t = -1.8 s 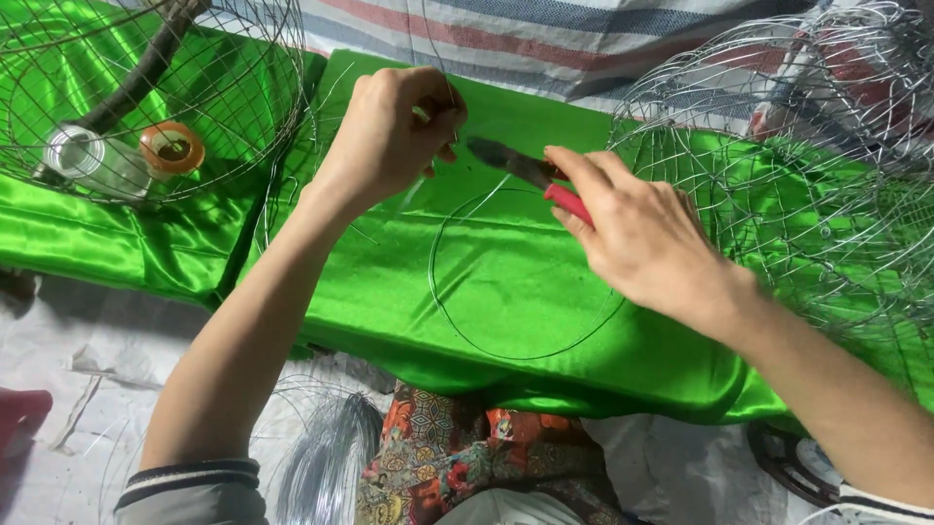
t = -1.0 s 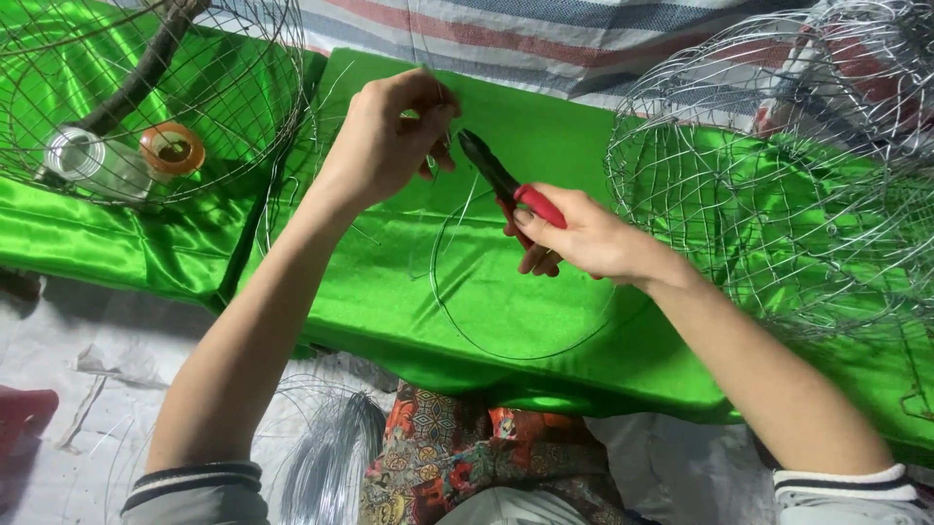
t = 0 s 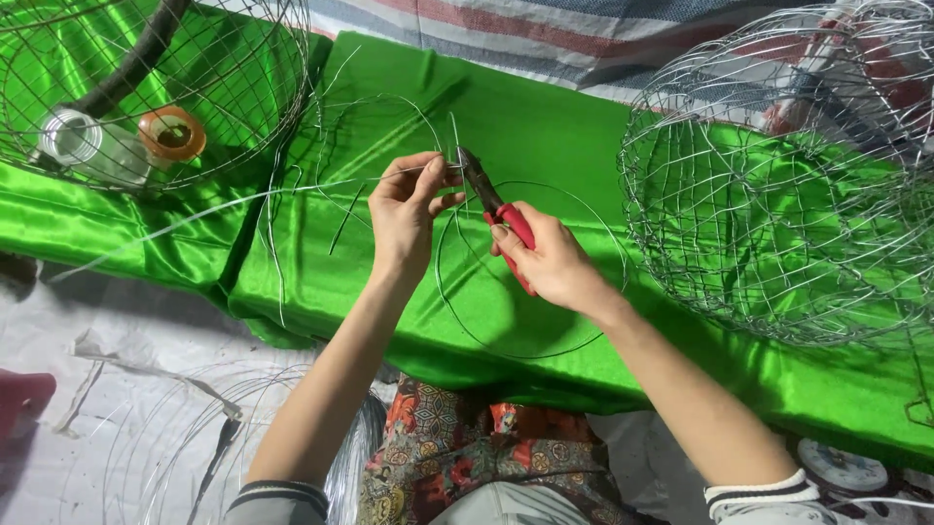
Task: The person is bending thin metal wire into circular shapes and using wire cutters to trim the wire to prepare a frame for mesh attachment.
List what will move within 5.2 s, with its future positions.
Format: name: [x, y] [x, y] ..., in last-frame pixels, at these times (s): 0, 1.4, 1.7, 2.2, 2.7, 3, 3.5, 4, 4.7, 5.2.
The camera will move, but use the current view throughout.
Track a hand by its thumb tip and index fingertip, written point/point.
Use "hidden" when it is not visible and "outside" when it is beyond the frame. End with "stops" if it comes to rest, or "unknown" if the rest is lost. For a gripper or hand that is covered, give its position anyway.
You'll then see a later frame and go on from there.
red-handled wire cutters: [496, 213] [511, 200] [515, 196] [519, 196] [523, 230] [534, 238] [511, 267] [500, 249] stops
long thin metal wire: [435, 166] [430, 168] [435, 165] [444, 164] [461, 175] [471, 184] [466, 168] [458, 179] [462, 180] [464, 174]
left hand: [437, 162]/[438, 157] [414, 168]/[429, 172] [427, 224]/[426, 215] [460, 169]/[465, 165] [464, 187]/[469, 184] [474, 193]/[476, 191] [460, 176]/[470, 167] [457, 192]/[464, 180] [461, 195]/[470, 182] [460, 198]/[471, 172]
right hand: [494, 225]/[495, 242] [514, 208]/[511, 228] [519, 205]/[514, 222] [528, 205]/[516, 219] [534, 241]/[521, 246] [539, 256]/[532, 247] [502, 295]/[502, 283] [489, 267]/[496, 243] [491, 269]/[495, 257] [491, 257]/[502, 227]

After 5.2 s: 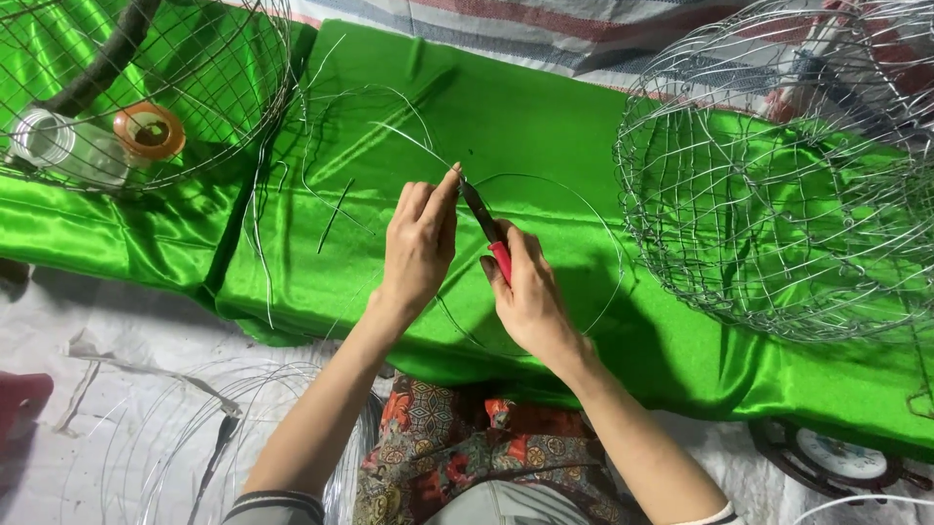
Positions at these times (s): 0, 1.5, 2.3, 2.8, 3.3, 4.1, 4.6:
red-handled wire cutters: [495, 242] [492, 238] [488, 239] [487, 237] [492, 227] [483, 214] [484, 216]
long thin metal wire: [454, 171] [447, 168] [446, 168] [446, 164] [443, 150] [440, 137] [442, 139]
left hand: [450, 195]/[460, 168] [448, 193]/[460, 157] [448, 193]/[456, 156] [446, 196]/[452, 155] [443, 175]/[449, 150] [439, 167]/[443, 130] [440, 167]/[445, 129]
right hand: [484, 255]/[495, 224] [481, 258]/[480, 238] [478, 258]/[478, 236] [475, 255]/[477, 240] [481, 247]/[485, 247] [468, 235]/[479, 241] [470, 230]/[474, 241]

